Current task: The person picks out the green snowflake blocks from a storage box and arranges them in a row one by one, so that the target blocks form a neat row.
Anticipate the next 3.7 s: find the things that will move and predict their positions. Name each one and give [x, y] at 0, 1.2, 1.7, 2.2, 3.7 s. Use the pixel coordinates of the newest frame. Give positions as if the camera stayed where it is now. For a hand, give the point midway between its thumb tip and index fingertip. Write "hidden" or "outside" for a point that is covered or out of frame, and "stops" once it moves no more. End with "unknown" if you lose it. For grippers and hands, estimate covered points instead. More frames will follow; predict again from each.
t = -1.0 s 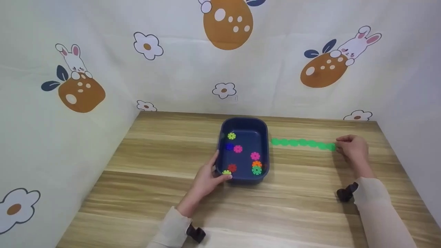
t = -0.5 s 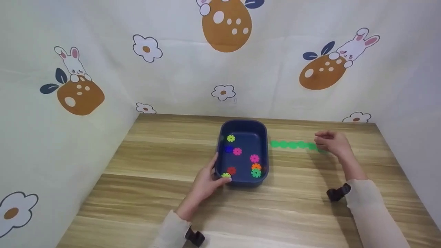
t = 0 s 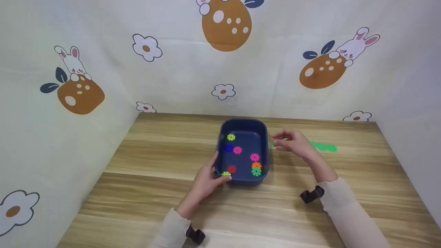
green snowflake block: [256, 172] hidden [234, 171] [241, 156] [327, 129]
right hand: [271, 141] [234, 179] [231, 170] [237, 155] [326, 130]

